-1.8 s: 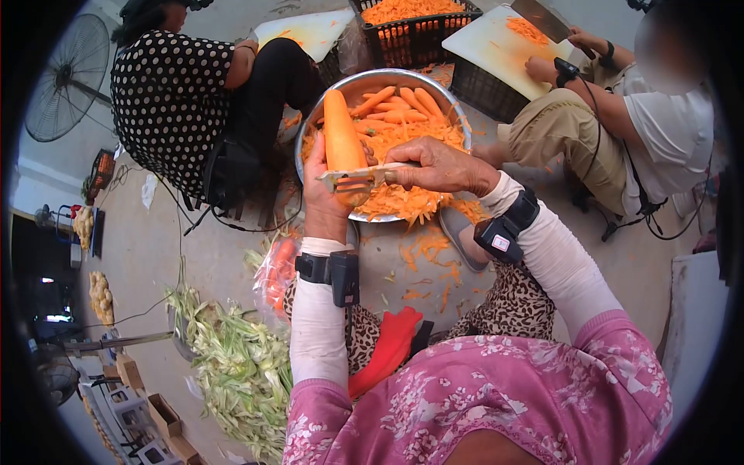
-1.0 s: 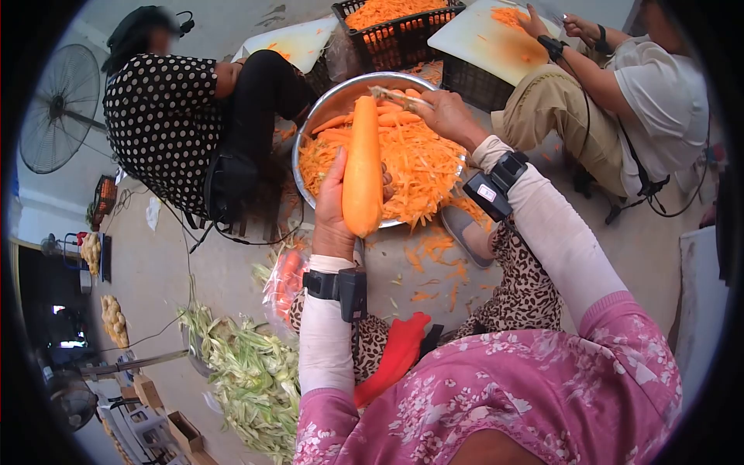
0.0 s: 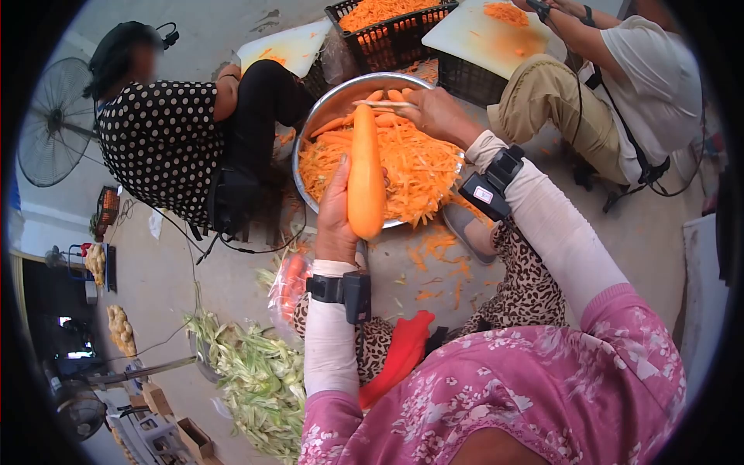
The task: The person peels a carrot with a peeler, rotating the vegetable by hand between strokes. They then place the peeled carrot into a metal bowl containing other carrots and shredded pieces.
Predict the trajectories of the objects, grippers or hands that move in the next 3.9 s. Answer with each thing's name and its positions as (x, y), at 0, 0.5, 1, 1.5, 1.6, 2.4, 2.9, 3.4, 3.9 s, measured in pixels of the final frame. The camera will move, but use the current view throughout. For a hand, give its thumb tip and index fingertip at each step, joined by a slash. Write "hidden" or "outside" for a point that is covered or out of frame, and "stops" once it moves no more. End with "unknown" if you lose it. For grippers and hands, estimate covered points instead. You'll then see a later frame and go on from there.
large orange carrot: (365, 174) (331, 168) (335, 170) (342, 166) (339, 169) (363, 171) (357, 168) (372, 171) (368, 168)
vegetable peeler: (384, 105) (356, 184) (351, 145) (377, 101) (361, 154) (378, 102) (377, 148) (375, 127) (395, 92)
left hand: (338, 160)/(370, 157) (296, 158)/(337, 147) (306, 159)/(338, 146) (311, 156)/(345, 145) (308, 159)/(341, 147) (341, 157)/(371, 150) (329, 162)/(356, 149) (345, 164)/(369, 155) (341, 157)/(374, 148)
right hand: (399, 110)/(407, 111) (385, 187)/(387, 186) (377, 150)/(379, 144) (392, 111)/(400, 114) (384, 158)/(391, 159) (394, 111)/(397, 110) (402, 153)/(406, 150) (401, 134)/(402, 127) (411, 105)/(418, 106)

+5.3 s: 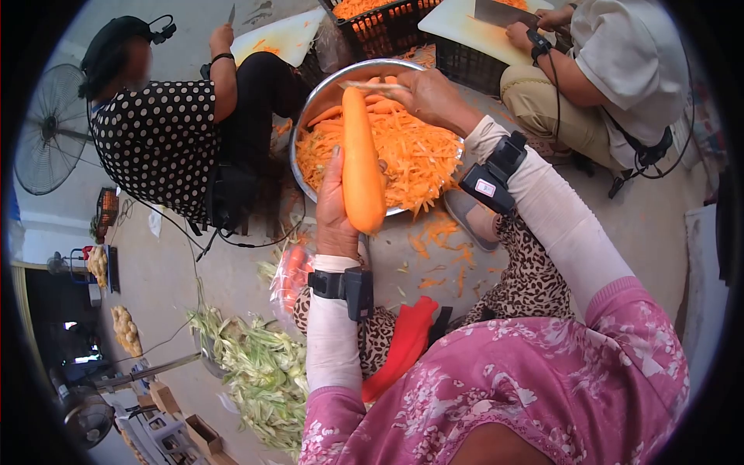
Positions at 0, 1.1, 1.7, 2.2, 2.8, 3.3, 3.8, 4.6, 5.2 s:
large orange carrot: (360, 163) (327, 157) (335, 162) (358, 158) (325, 162) (327, 160) (324, 164) (346, 165) (325, 164)
vegetable peeler: (374, 87) (348, 187) (343, 151) (388, 95) (354, 150) (348, 183) (339, 165) (386, 88) (348, 188)
left hand: (333, 149)/(363, 141) (300, 150)/(336, 138) (306, 153)/(336, 141) (328, 147)/(367, 139) (298, 152)/(324, 135) (306, 151)/(337, 142) (296, 155)/(330, 138) (323, 153)/(354, 141) (291, 151)/(336, 141)
right hand: (391, 92)/(403, 92) (379, 183)/(383, 175) (374, 153)/(383, 143) (398, 101)/(412, 102) (381, 159)/(385, 157) (379, 185)/(385, 177) (370, 170)/(372, 163) (398, 97)/(404, 91) (379, 186)/(381, 179)

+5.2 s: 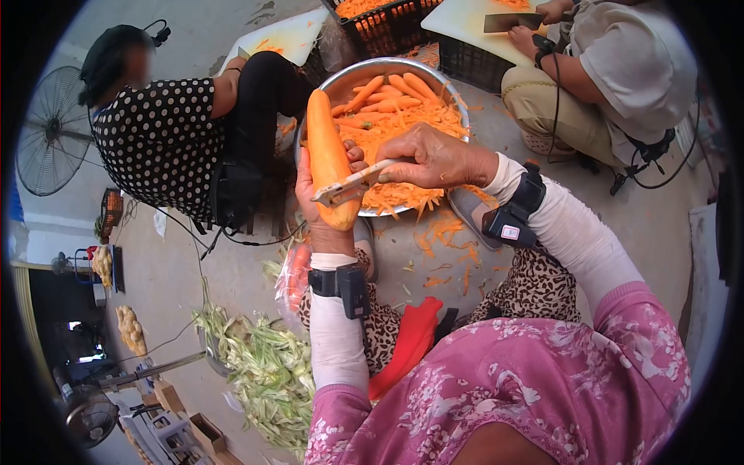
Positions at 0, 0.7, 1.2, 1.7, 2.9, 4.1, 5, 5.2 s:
large orange carrot: (330, 160) (350, 165) (335, 161) (325, 160) (334, 164) (338, 161) (346, 167) (356, 162)
vegetable peeler: (353, 184) (361, 83) (378, 94) (347, 186) (359, 115) (377, 83) (357, 89) (385, 90)
left hand: (296, 147)/(341, 137) (323, 147)/(356, 136) (304, 151)/(334, 138) (288, 151)/(338, 129) (305, 150)/(335, 135) (308, 147)/(343, 132) (323, 149)/(358, 131) (327, 146)/(367, 132)
right hand: (385, 181)/(387, 175) (385, 93)/(389, 90) (396, 103)/(406, 99) (381, 187)/(378, 179) (379, 125)/(377, 126) (389, 98)/(387, 101) (379, 104)/(382, 100) (390, 99)/(404, 97)

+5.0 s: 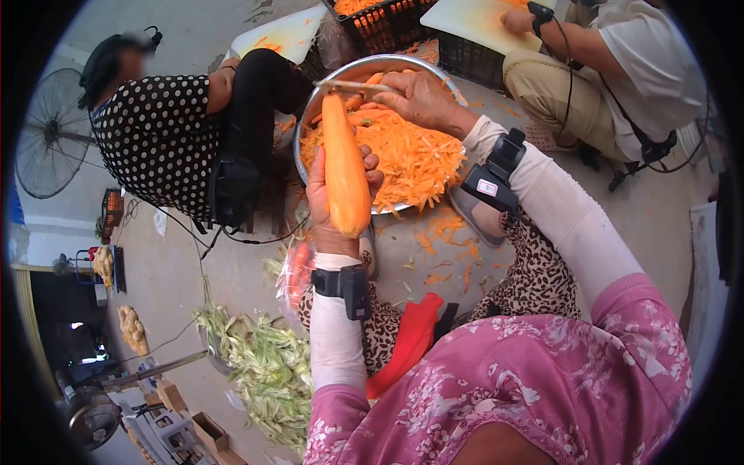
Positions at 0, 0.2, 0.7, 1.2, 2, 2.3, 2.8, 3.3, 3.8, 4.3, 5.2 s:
large orange carrot: (344, 166) (353, 161) (344, 158) (346, 161) (341, 167) (343, 167) (343, 162) (350, 165) (331, 173) (303, 190) (321, 175)
vegetable peeler: (355, 87) (383, 87) (345, 127) (335, 105) (322, 142) (323, 153) (331, 129) (321, 135) (337, 67) (356, 89) (380, 79)
left hand: (320, 148)/(355, 130) (324, 145)/(365, 131) (318, 145)/(337, 128) (320, 145)/(342, 130) (311, 152)/(327, 136) (308, 152)/(330, 135) (301, 153)/(328, 134) (322, 155)/(334, 139) (303, 161)/(320, 144) (273, 184)/(286, 170) (290, 165)/(307, 151)
right hand: (376, 102)/(380, 98) (388, 97)/(402, 94) (353, 156)/(353, 150) (358, 138)/(352, 138) (348, 167)/(350, 153) (359, 169)/(360, 157) (354, 152)/(357, 144) (352, 153)/(352, 146) (357, 99)/(360, 97) (372, 104)/(376, 99) (394, 96)/(403, 101)

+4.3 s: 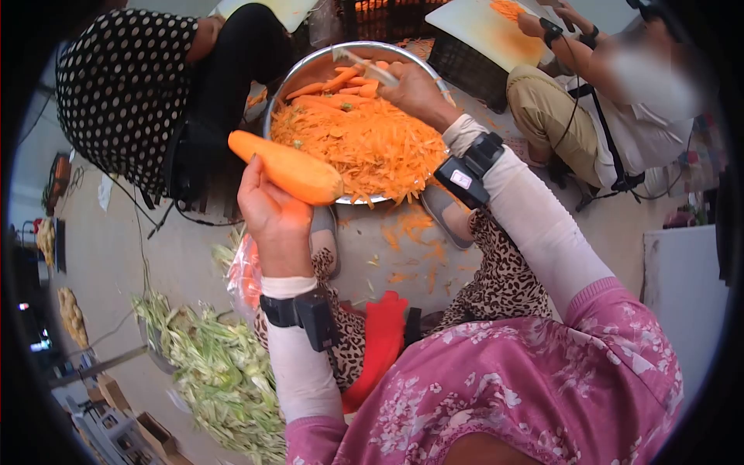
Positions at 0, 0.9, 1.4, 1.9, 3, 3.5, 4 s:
large orange carrot: (288, 169) (316, 153) (343, 130) (343, 128) (355, 148) (300, 148) (302, 141)
vegetable peeler: (366, 66) (398, 61) (368, 78) (365, 76) (374, 52) (369, 73) (333, 90)
left hand: (253, 157)/(270, 142) (281, 135)/(302, 122) (305, 115)/(332, 101) (304, 111)/(339, 95) (310, 120)/(346, 102) (250, 134)/(276, 115) (251, 127)/(279, 106)
right hand: (381, 86)/(383, 83) (411, 82)/(415, 91) (393, 108)/(381, 101) (402, 100)/(389, 105) (384, 110)/(389, 101) (388, 95)/(391, 85) (342, 125)/(348, 127)

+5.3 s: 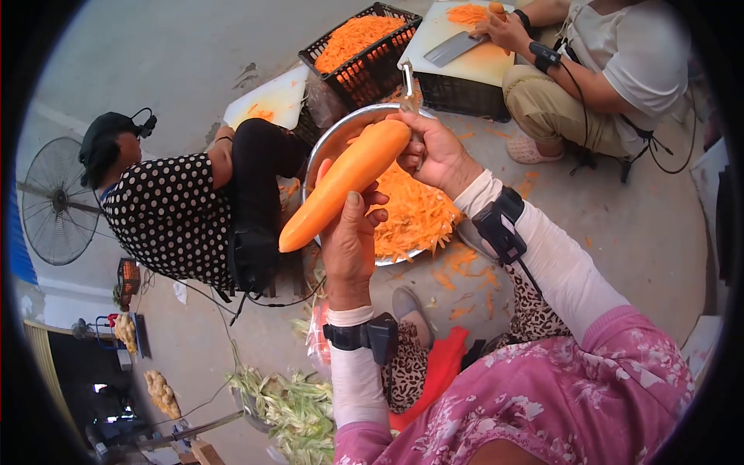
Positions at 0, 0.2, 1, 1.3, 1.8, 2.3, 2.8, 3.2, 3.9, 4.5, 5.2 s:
large orange carrot: (346, 183) (355, 190) (372, 219) (369, 238) (353, 256) (354, 265) (358, 256) (356, 253) (348, 254) (356, 258) (363, 252)
vegetable peeler: (408, 93) (398, 105) (359, 133) (353, 130) (350, 251) (340, 206) (340, 200) (339, 193) (343, 236) (343, 196) (384, 153)
left hand: (349, 193)/(336, 163) (368, 198)/(342, 165) (335, 210)/(370, 195) (322, 220)/(364, 198) (304, 237)/(338, 220) (315, 237)/(350, 224) (314, 230)/(349, 216) (319, 226)/(352, 213) (303, 233)/(341, 218) (314, 229)/(353, 218) (323, 228)/(361, 214)
right hand: (403, 110)/(391, 118) (400, 115)/(385, 125) (365, 170)/(363, 175) (372, 147)/(367, 169) (380, 246)/(373, 239) (365, 204)/(365, 197) (369, 193)/(369, 192) (365, 195)/(366, 189) (375, 231)/(368, 223) (373, 195)/(374, 192) (402, 155)/(402, 149)

